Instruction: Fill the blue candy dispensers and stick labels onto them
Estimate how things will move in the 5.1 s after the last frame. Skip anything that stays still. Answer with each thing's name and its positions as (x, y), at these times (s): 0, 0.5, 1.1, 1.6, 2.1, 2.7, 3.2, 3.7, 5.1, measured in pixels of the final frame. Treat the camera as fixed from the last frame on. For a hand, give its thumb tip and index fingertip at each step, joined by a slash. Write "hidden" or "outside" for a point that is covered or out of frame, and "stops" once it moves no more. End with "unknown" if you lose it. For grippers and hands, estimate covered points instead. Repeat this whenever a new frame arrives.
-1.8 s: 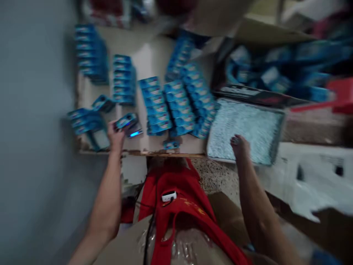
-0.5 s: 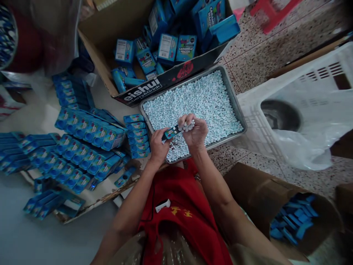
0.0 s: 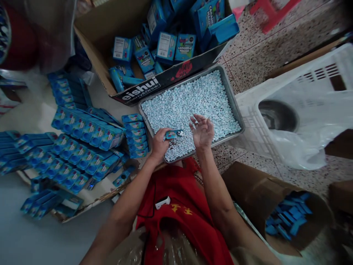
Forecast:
blue candy dispenser: (173, 135) (170, 137) (119, 208) (72, 199) (73, 199) (73, 199) (73, 199) (73, 199) (137, 186)
blue candy dispenser: (124, 177) (124, 177) (124, 177) (124, 177) (116, 204) (99, 228) (57, 216) (58, 196) (57, 198)
left hand: (167, 138)/(171, 131) (171, 143)/(168, 134) (121, 208)/(116, 203) (80, 199)/(70, 197) (80, 222)/(72, 221) (100, 233)/(91, 228) (61, 220)/(52, 225) (68, 202)/(49, 203) (131, 194)/(130, 188)
right hand: (210, 119)/(199, 118) (187, 134)/(187, 134) (136, 189)/(150, 190) (131, 199)/(127, 187) (117, 208)/(116, 200) (101, 229)/(95, 227) unknown

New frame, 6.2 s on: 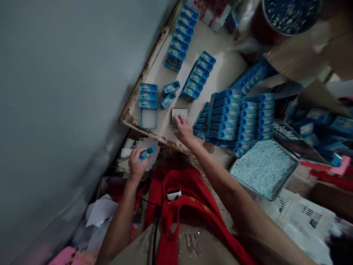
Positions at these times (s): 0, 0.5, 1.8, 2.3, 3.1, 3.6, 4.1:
blue candy dispenser: (147, 153) (145, 147) (178, 119) (171, 107) stops
small digital scale: (179, 118) (172, 135) hidden hidden (255, 90) (255, 90) hidden
handful of small blue caps: hidden hidden hidden hidden hidden (294, 1) (242, 46)
left hand: (150, 154)/(147, 150) (148, 148)/(145, 143) (177, 123)/(182, 115) (171, 111)/(171, 104) (170, 123)/(167, 115) (183, 98)/(184, 92) unknown
right hand: (177, 133)/(175, 117) (174, 152)/(171, 117) unknown

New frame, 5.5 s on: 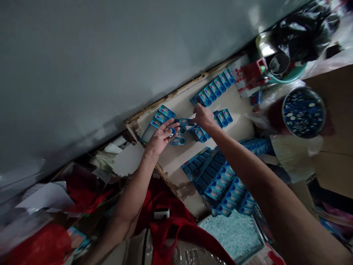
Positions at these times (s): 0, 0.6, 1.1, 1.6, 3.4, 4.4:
blue candy dispenser: (181, 130) (181, 130) (181, 130) (181, 130) (181, 130) (173, 135)
blue candy dispenser: (186, 122) (186, 122) (186, 122) (186, 122) (186, 122) (175, 128)
handful of small blue caps: (172, 131) (172, 139) (165, 138) (171, 148) hidden hidden
left hand: (172, 131)/(173, 122) (176, 134)/(172, 134) (166, 134)/(168, 131) (165, 137)/(174, 140) (240, 158)/(241, 152) (146, 143)/(139, 136)
right hand: (192, 121)/(193, 113) (186, 132)/(184, 131) (184, 129)/(183, 123) (166, 147)/(167, 145) (344, 128)/outside (173, 144)/(175, 122)

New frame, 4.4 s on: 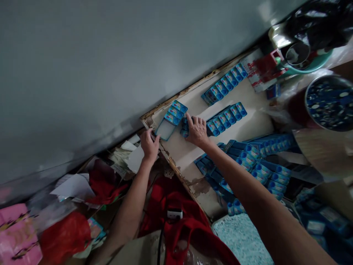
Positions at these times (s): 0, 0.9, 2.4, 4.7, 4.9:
blue candy dispenser: (185, 132) (171, 129) (174, 122) hidden hidden
blue candy dispenser: (185, 127) hidden (179, 117) hidden hidden
blue candy dispenser: (187, 120) hidden (184, 111) hidden hidden
blue display tray with dispensers: (170, 121) (177, 118) (180, 107) hidden hidden
holographic label sheet: hidden hidden hidden (95, 206) (97, 231)
left hand: (160, 134)/(153, 128) (167, 131)/(169, 124) (186, 127)/(177, 118) (98, 212)/(97, 208) (101, 255)/(106, 243)
right hand: (185, 136)/(187, 114) (170, 138)/(168, 125) (201, 200)/(198, 191) (159, 207)/(166, 206) (120, 239)/(110, 235)

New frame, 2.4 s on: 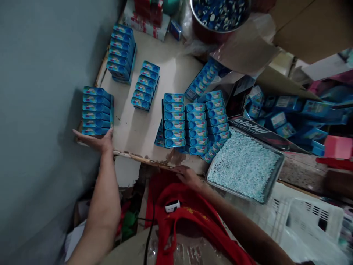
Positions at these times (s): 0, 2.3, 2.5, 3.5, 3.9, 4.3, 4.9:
holographic label sheet: hidden outside outside outside (46, 264) (47, 216) (75, 205)
left hand: (111, 127)/(99, 125) (101, 255)/(99, 252) outside (64, 228)/(73, 224) (74, 207)/(75, 204) (42, 207)/(58, 190) (68, 204)/(57, 185)
right hand: (177, 175)/(172, 170) (142, 211)/(147, 204) outside (84, 205)/(75, 196) (100, 186)/(99, 166) (89, 207)/(105, 189) (98, 178)/(101, 179)

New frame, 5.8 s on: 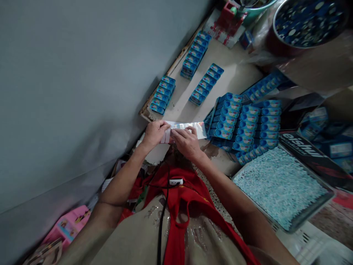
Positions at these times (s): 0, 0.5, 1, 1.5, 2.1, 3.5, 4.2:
holographic label sheet: (182, 132) (182, 130) (170, 129) (177, 132) (180, 125) stops
small silver label: hidden hidden hidden (221, 137) (230, 102) (228, 96) (231, 96)
left hand: (169, 125)/(170, 129) (174, 126)/(175, 130) (177, 128)/(177, 131) (172, 137)/(174, 139) (220, 95)/(216, 104) (219, 97)/(210, 99) (172, 132)/(172, 135)
right hand: (174, 136)/(170, 134) (180, 133)/(176, 127) (182, 130)/(180, 132) (227, 140)/(229, 143) (242, 98)/(244, 103) (234, 93)/(241, 93) (189, 134)/(187, 131)

